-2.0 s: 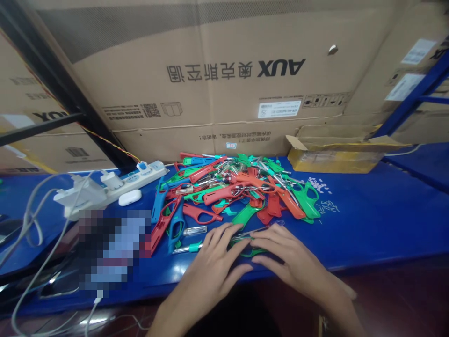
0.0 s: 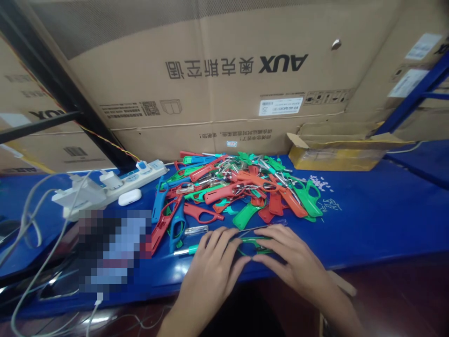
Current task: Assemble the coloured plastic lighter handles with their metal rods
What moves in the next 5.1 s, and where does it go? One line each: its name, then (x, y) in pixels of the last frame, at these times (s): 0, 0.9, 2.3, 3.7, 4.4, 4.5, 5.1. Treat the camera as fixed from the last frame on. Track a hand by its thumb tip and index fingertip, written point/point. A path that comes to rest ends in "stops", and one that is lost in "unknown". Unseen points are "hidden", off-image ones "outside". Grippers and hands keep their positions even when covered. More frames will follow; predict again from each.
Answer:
left hand: (246, 256)/(244, 242) (227, 242)/(234, 240) (224, 245)/(233, 237) (224, 245)/(229, 234) (223, 242)/(232, 238) (223, 242)/(231, 238) (222, 247)/(231, 242)

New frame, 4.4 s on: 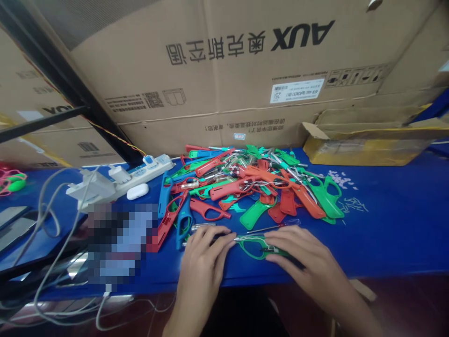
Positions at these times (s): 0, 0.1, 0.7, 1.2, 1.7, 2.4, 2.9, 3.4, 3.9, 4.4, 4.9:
green lighter handle half with metal rod: (252, 244) (253, 245) (252, 249) (251, 251) (251, 248) (254, 250) (253, 247) (260, 251) (260, 251) (256, 251) (256, 250)
small teal plastic trigger: hidden hidden hidden hidden hidden (240, 247) (238, 265) (253, 256) (256, 256) (252, 252) (252, 251)
left hand: (229, 242)/(239, 237) (229, 242)/(238, 237) (228, 247)/(238, 242) (227, 253)/(237, 252) (232, 237)/(235, 228) (235, 240)/(233, 237) (243, 249)/(236, 251) (251, 242)/(258, 246) (248, 250)/(258, 252) (243, 245)/(246, 248) (242, 246)/(241, 249)
right hand: (269, 256)/(264, 246) (270, 256)/(264, 246) (269, 260)/(261, 242) (268, 260)/(262, 242) (268, 257)/(263, 240) (270, 260)/(266, 252) (274, 263)/(265, 252) (283, 261)/(267, 255) (285, 263)/(268, 258) (286, 263)/(268, 257) (284, 263)/(267, 255)

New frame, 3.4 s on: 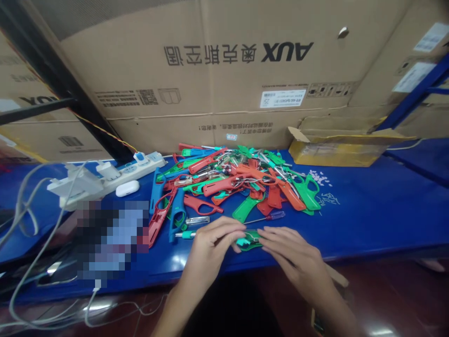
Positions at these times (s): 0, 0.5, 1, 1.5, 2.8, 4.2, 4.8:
left hand: (241, 231)/(247, 234) (238, 237)/(247, 239) (234, 236)/(236, 238) (232, 237)/(231, 240) (240, 232)/(239, 235) (221, 240)/(230, 238) (223, 241)/(229, 234)
right hand: (269, 248)/(255, 243) (270, 249)/(256, 247) (271, 250)/(255, 245) (270, 249)/(254, 244) (269, 250)/(256, 246) (260, 250)/(247, 244) (257, 250)/(248, 246)

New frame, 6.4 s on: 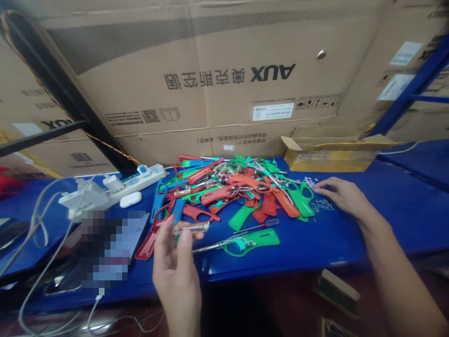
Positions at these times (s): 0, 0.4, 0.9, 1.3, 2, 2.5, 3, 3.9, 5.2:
clear lighter gas canister: (192, 227) (204, 236) (214, 239) (221, 239) (225, 237) (220, 243) (215, 241) (221, 242) (265, 250)
tiny white plastic lever: hidden hidden hidden (234, 235) (238, 236) (230, 241) (227, 244) (231, 244) (256, 248)
left hand: (190, 231)/(174, 218) (201, 240)/(196, 235) (212, 241)/(218, 230) (221, 242)/(225, 236) (216, 244)/(229, 234) (219, 245)/(226, 238) (215, 245)/(212, 226) (220, 244)/(220, 226) (232, 238)/(235, 239)
right hand: (312, 188)/(314, 191) (320, 180)/(321, 183) (239, 233)/(235, 233) (237, 232)/(236, 237) (239, 230)/(234, 237) (234, 235)/(231, 244) (231, 239)/(228, 247) (227, 253)/(223, 239) (255, 253)/(259, 249)

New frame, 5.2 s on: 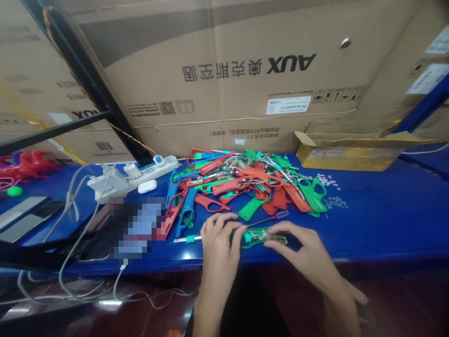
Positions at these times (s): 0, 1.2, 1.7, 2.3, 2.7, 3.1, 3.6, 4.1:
clear lighter gas canister: (275, 239) (270, 234) (268, 233) (269, 233) (270, 234) (270, 235) (270, 235) hidden
left hand: (242, 226)/(245, 228) (250, 231)/(256, 236) (250, 235)/(257, 237) (252, 236)/(258, 239) (253, 236)/(259, 239) (254, 236)/(259, 239) (256, 237)/(261, 240) (254, 236)/(260, 236)

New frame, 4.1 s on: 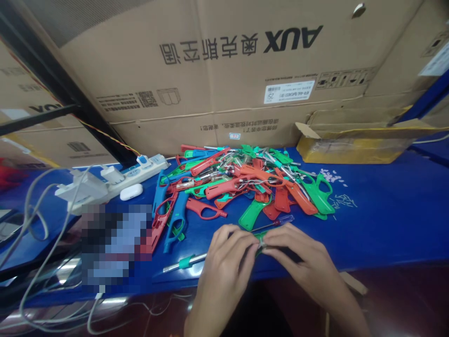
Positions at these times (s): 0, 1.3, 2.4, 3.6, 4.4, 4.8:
green lighter handle cover half: (250, 214) (250, 214) (250, 214) (250, 214) (246, 218) (258, 197)
left hand: (255, 248)/(262, 248) (253, 253)/(256, 237) (242, 254)/(246, 237) (243, 253)/(244, 242) (225, 241)/(221, 221) (213, 235)/(206, 214)
right hand: (266, 249)/(264, 252) (269, 246)/(267, 244) (277, 247)/(258, 239) (262, 259)/(254, 239) (250, 220)/(227, 218) (267, 198)/(259, 167)

